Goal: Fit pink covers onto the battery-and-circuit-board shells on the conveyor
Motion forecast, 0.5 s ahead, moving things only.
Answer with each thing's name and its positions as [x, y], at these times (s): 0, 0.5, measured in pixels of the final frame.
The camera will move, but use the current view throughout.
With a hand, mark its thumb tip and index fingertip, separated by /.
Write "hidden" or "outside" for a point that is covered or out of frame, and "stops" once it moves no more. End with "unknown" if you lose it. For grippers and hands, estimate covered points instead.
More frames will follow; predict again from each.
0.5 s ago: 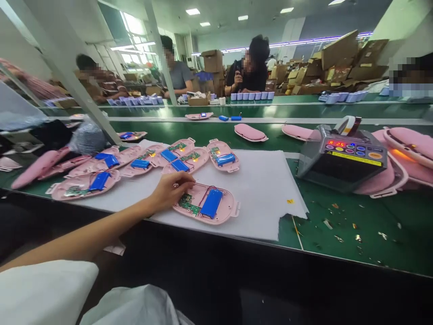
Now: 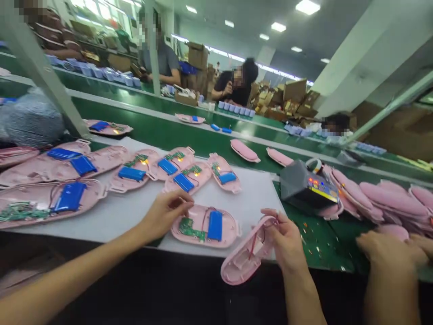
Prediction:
pink oval cover: [249, 252] [225, 228]
right hand: [262, 222]/[262, 211] [203, 203]/[187, 195]

